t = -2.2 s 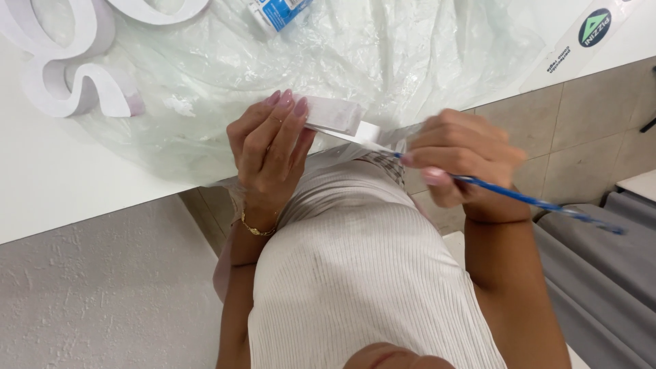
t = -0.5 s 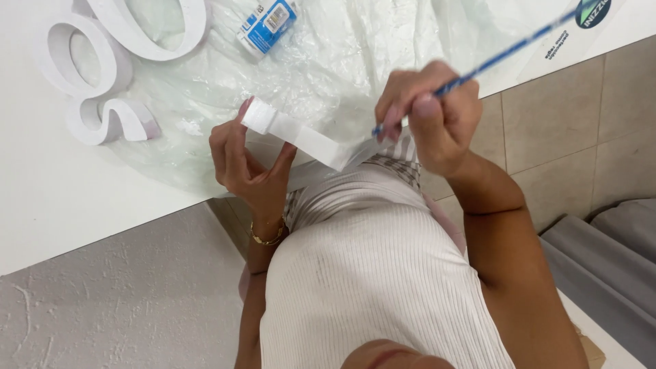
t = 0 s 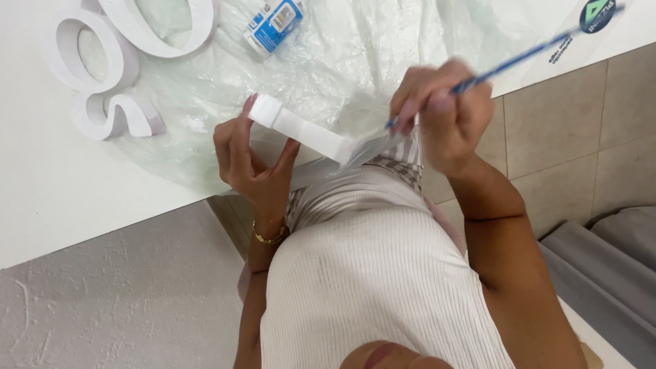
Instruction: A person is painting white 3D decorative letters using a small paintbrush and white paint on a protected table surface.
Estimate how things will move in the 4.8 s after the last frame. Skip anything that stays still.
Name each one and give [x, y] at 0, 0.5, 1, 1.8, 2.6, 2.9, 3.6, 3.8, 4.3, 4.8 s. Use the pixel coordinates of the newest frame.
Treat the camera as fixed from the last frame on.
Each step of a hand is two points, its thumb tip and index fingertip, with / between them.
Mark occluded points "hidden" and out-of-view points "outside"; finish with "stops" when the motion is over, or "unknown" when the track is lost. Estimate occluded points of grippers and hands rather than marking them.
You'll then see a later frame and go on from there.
white 3D letter A: [297, 129] [311, 128] [317, 132] [315, 134] [305, 130] [313, 131] [299, 109] [297, 114] [292, 105] [298, 101]
blue paint-speckled paintbrush: [477, 80] [514, 45] [402, 40] [382, 38] [485, 44] [419, 57] [464, 112] [427, 103] [447, 106] [377, 168]
left hand: [293, 126]/[250, 110] [302, 127]/[266, 109] [305, 129]/[274, 112] [303, 132]/[270, 112] [305, 131]/[256, 107] [308, 135]/[263, 117] [303, 126]/[258, 114] [310, 129]/[264, 118] [296, 124]/[245, 116] [293, 118]/[278, 120]
right hand: [448, 92]/[410, 111] [514, 41]/[476, 54] [396, 24]/[368, 45] [391, 0]/[363, 30] [467, 37]/[445, 47] [375, 69]/[368, 75] [454, 112]/[454, 102] [425, 99]/[414, 92] [442, 101]/[439, 99] [378, 173]/[361, 157]

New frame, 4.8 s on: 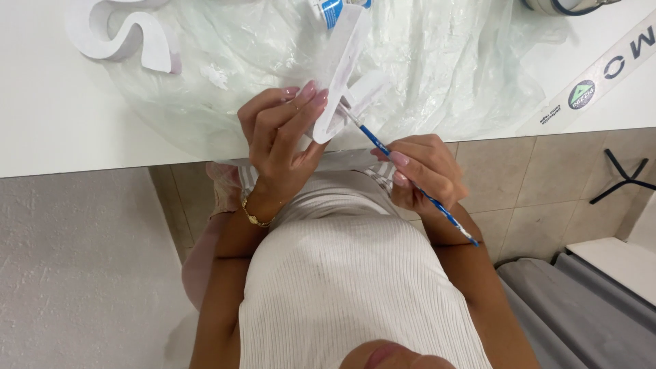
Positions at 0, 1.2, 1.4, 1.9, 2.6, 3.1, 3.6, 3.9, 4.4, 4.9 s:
white 3D letter A: [344, 87] [358, 88] [365, 85] [374, 86] [374, 86] [374, 86] [374, 86] [374, 86] [382, 89] [379, 82]
blue paint-speckled paintbrush: [407, 173] [405, 182] [440, 202] [548, 153] [493, 60] [486, 42] [553, 93] [544, 120] [512, 174] [427, 177]
left hand: [328, 103]/[325, 100] [349, 112]/[335, 96] [362, 113]/[340, 85] [365, 102]/[346, 42] outside outside outside [353, 121]/[346, 69] [354, 114]/[343, 104] [345, 109]/[348, 105]
right hand: [405, 179]/[396, 159] [395, 180]/[392, 170] [432, 207]/[425, 190] [555, 168]/[554, 158] [496, 60]/[490, 47] [475, 36]/[481, 23] [581, 103]/[569, 94] [574, 129]/[555, 122] [531, 171]/[517, 172] [415, 183]/[407, 166]

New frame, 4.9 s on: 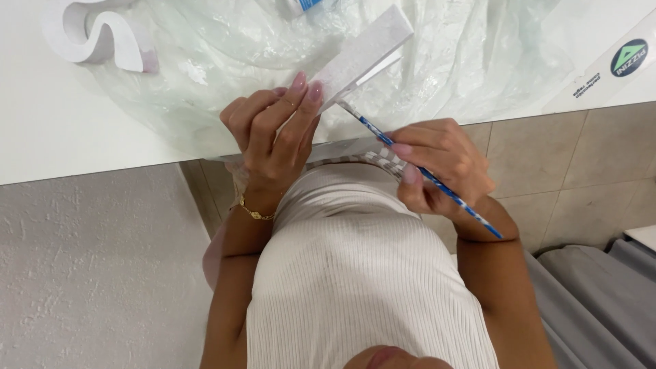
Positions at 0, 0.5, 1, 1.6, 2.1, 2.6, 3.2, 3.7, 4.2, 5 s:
white 3D letter A: [354, 64] [354, 57] [334, 67] [323, 71] [315, 67] [332, 64] [333, 63] [336, 61] [339, 59] [338, 66]
blue paint-speckled paintbrush: [419, 167] [411, 163] [422, 171] [394, 182] [400, 182] [412, 174] [386, 167] [393, 178] [380, 173] [411, 174]
left hand: [325, 96]/[323, 92] [318, 78]/[316, 87] [308, 97]/[288, 95] [308, 102]/[274, 95] [305, 102]/[265, 97] [304, 101]/[283, 100] [309, 103]/[291, 99] [305, 91]/[299, 98] [304, 85]/[305, 97] [310, 98]/[291, 99]
right hand: [405, 174]/[398, 155] [401, 147]/[391, 138] [412, 158]/[404, 147] [376, 173]/[371, 157] [386, 180]/[375, 161] [401, 165]/[393, 151] [371, 144]/[367, 139] [396, 152]/[378, 149] [378, 150]/[369, 147] [395, 150]/[386, 148]

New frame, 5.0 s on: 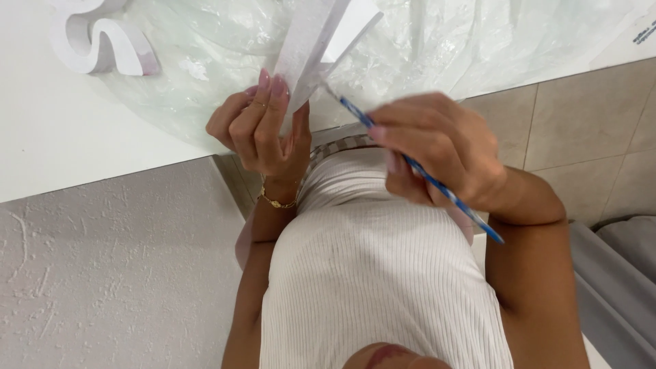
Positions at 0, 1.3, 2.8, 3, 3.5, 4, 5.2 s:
white 3D letter A: [321, 47] [320, 51] [318, 48] [318, 46] [319, 45] [321, 46] [354, 97]
blue paint-speckled paintbrush: [410, 161] [404, 156] [393, 166] [398, 162] [406, 168] [406, 165] [475, 75]
left hand: [301, 85]/[277, 89] [305, 83]/[284, 86] [297, 78]/[287, 85] [298, 80]/[286, 83] [295, 73]/[288, 87] [301, 80]/[288, 89] [345, 125]/[298, 78]
right hand: [392, 135]/[380, 134] [384, 133]/[376, 135] [386, 144]/[371, 140] [393, 141]/[379, 139] [395, 145]/[383, 141] [397, 140]/[381, 139] [494, 73]/[481, 70]

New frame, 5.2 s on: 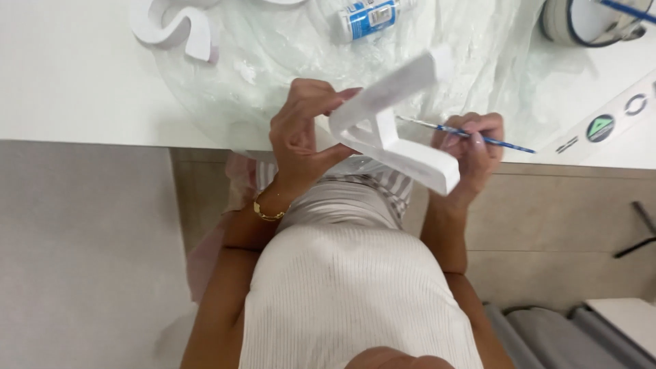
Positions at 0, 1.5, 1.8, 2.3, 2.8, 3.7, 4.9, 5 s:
white 3D letter A: [387, 123] [402, 169] [404, 168] [402, 164] [399, 156] [396, 155] [393, 152] [394, 147]
blue paint-speckled paintbrush: [464, 134] [509, 160] [514, 150] [485, 175] [470, 171] [475, 170] [472, 172] [461, 166]
left hand: [371, 144]/[347, 96] [371, 173]/[367, 128] [372, 172]/[370, 128] [370, 170]/[366, 123] [370, 169]/[364, 119] [367, 168]/[358, 118] [367, 166]/[356, 114] [369, 164]/[355, 113]
right hand: [480, 135]/[468, 132] [497, 163]/[501, 148] [488, 152]/[492, 138] [497, 172]/[495, 173] [472, 171]/[470, 170] [481, 171]/[474, 171] [471, 170]/[462, 171] [462, 166]/[458, 165]

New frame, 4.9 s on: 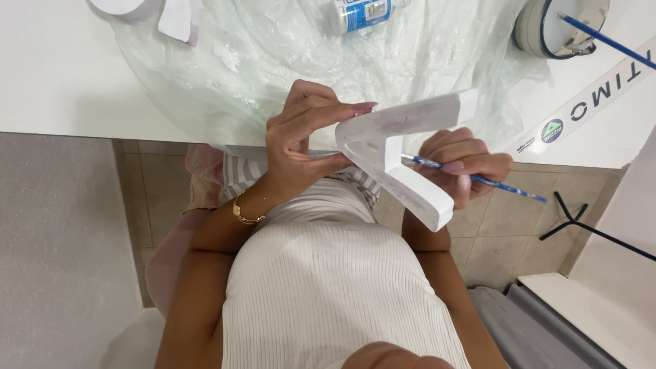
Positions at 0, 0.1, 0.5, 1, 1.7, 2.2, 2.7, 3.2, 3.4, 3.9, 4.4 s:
white 3D letter A: [395, 149] [395, 144] [390, 130] [383, 104] [371, 66] [365, 59] [364, 59] [367, 62] [367, 67] stops
blue paint-speckled paintbrush: [459, 172] [449, 166] [440, 158] [437, 151] [474, 158] [417, 156] [406, 161] [421, 157] [414, 149] [424, 167] [387, 160]
left hand: [367, 162]/[359, 109] [369, 161]/[358, 108] [367, 154]/[350, 102] [365, 144]/[337, 99] [361, 108]/[318, 66] [354, 85]/[322, 58] [356, 87]/[327, 63] [357, 93]/[328, 66] [344, 89]/[332, 70] [353, 98]/[330, 72] [350, 97]/[325, 78]
right hand: [458, 170]/[449, 171] [449, 166]/[446, 165] [426, 179]/[443, 156] [450, 153]/[455, 149] [489, 162]/[484, 162] [410, 141]/[396, 126] [398, 136]/[387, 125] [412, 128]/[399, 120] [403, 119]/[390, 115] [423, 136]/[407, 133] [385, 122]/[376, 118]

